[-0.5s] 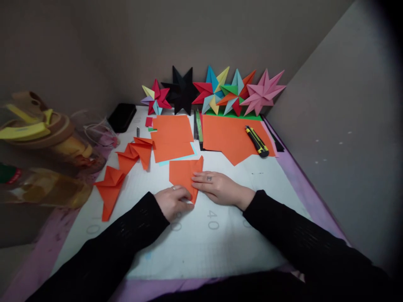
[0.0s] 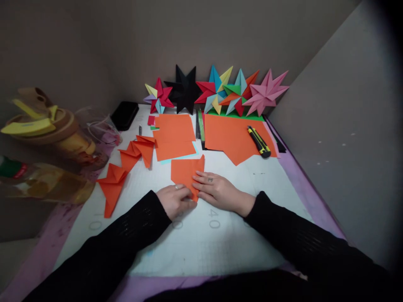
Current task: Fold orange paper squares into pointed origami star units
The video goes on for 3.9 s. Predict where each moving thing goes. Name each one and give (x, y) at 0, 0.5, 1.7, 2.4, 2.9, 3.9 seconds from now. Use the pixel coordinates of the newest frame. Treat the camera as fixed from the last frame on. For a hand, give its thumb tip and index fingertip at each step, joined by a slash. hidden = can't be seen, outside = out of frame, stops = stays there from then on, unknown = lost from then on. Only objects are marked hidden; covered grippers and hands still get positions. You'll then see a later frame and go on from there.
left hand: (193, 204)/(195, 204) (193, 204)/(195, 202) (195, 202)/(197, 199) (197, 199)/(192, 198) (195, 196)/(194, 197) (190, 198)/(194, 199)
right hand: (199, 195)/(193, 186) (198, 196)/(197, 197) (198, 186)/(199, 191) (195, 183)/(197, 187) (194, 183)/(197, 189) (209, 200)/(198, 200)

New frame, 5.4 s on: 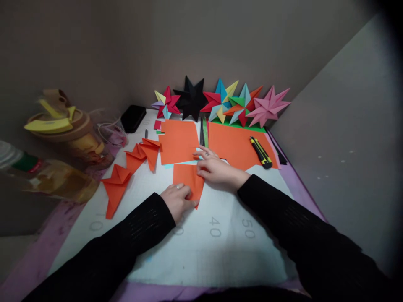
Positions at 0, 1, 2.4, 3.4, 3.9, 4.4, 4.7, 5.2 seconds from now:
left hand: (193, 204)/(199, 203) (189, 208)/(199, 203) (185, 206)/(198, 203) (183, 206)/(195, 207) (169, 181)/(170, 165) (180, 185)/(188, 183) (183, 192)/(182, 192) (194, 181)/(189, 181)
right hand: (200, 172)/(200, 175) (197, 172)/(199, 175) (212, 178)/(206, 165) (218, 198)/(195, 203) (213, 203)/(196, 209) (212, 203)/(199, 203) (213, 202)/(200, 203) (210, 209)/(201, 209)

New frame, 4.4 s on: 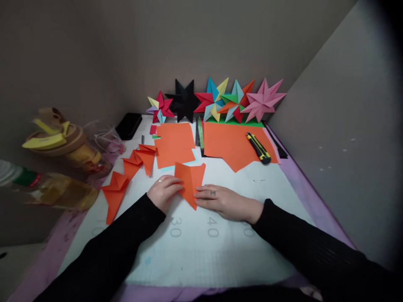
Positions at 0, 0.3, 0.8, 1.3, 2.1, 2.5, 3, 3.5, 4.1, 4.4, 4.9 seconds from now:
left hand: (176, 188)/(184, 185) (179, 194)/(179, 195) (190, 182)/(186, 184) (191, 181)/(186, 182) (190, 179)/(185, 181) (190, 179)/(185, 180) (190, 179)/(184, 180) (190, 188)/(192, 165) (183, 204)/(182, 182) (172, 183)/(167, 167) (199, 222)/(197, 192)
right hand: (209, 204)/(195, 205) (209, 203)/(196, 204) (206, 210)/(197, 210) (208, 207)/(192, 204) (209, 211)/(198, 216) (214, 215)/(199, 219) (213, 224)/(199, 222) (208, 243)/(194, 228) (209, 240)/(198, 226) (207, 233)/(195, 221) (206, 211)/(197, 204)

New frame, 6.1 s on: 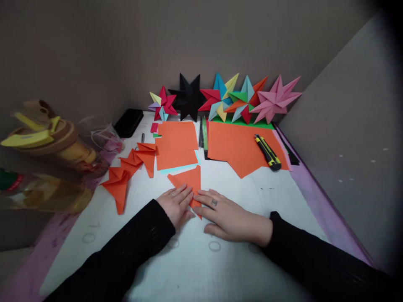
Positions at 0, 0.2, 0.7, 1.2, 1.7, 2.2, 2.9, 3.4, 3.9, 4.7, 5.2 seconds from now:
folded orange paper: (190, 184) (191, 184) (191, 185) (190, 184) (190, 185) (186, 184) (176, 175) (184, 169) (183, 239) (176, 184) (176, 188)
left hand: (194, 211)/(193, 194) (190, 208)/(194, 193) (189, 220)/(196, 198) (195, 240)/(201, 208) (194, 220)/(191, 188) (180, 193)/(173, 168) (173, 180)/(173, 188) (185, 190)/(182, 183) (183, 217)/(192, 216) (191, 199)/(187, 190) (193, 201)/(189, 194)
right hand: (205, 229)/(194, 211) (207, 227)/(197, 216) (213, 233)/(205, 228) (212, 222)/(201, 217) (211, 201)/(202, 193) (195, 197)/(199, 194) (185, 203)/(192, 212) (192, 198)/(199, 208) (202, 207)/(190, 200) (198, 199)/(193, 196) (195, 205)/(190, 203)

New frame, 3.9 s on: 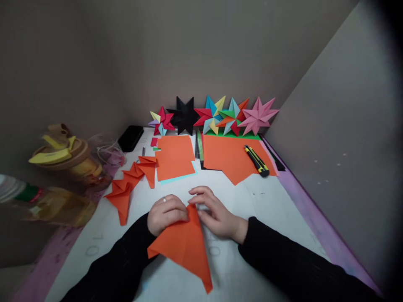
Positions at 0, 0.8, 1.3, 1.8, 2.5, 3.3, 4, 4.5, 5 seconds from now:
folded orange paper: (185, 242) (177, 192) (177, 196) (175, 201) (166, 185) (188, 191) (192, 182) stops
left hand: (185, 220)/(192, 220) (191, 206)/(187, 198) (193, 207)/(189, 201) (180, 191)/(187, 199) (184, 196)/(179, 207) (196, 211)/(190, 196) (195, 208)/(186, 196) (192, 205)/(181, 196) (193, 209)/(183, 198)
right hand: (201, 212)/(190, 206) (197, 205)/(193, 203) (194, 210)/(191, 209) (195, 211)/(186, 210) (194, 207)/(196, 214) (199, 196)/(204, 204) (196, 200)/(202, 207) (223, 177)/(219, 181) (218, 174)/(223, 183)

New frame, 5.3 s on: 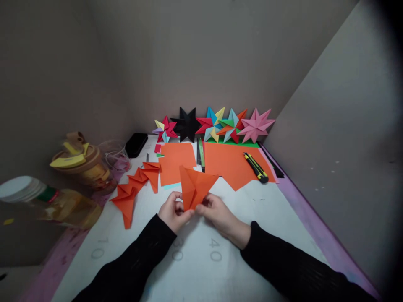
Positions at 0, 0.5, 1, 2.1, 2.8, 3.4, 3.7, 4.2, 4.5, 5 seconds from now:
folded orange paper: (195, 185) (200, 196) (197, 192) (209, 188) (212, 195) (210, 193) (208, 187) (210, 185) (212, 181) (214, 182)
left hand: (196, 209)/(186, 201) (188, 208)/(187, 195) (192, 212)/(193, 206) (191, 212)/(197, 201) (192, 212)/(197, 208) (192, 212)/(196, 208) (191, 208)/(191, 207) (195, 211)/(192, 208) (195, 211)/(195, 215) (193, 212)/(193, 216)
right hand: (197, 206)/(196, 200) (197, 206)/(193, 207) (202, 202)/(201, 206) (198, 206)/(195, 207) (198, 207)/(194, 207) (197, 209)/(193, 208) (199, 207)/(196, 209) (198, 205)/(198, 209) (201, 199)/(202, 206) (199, 201)/(201, 210)

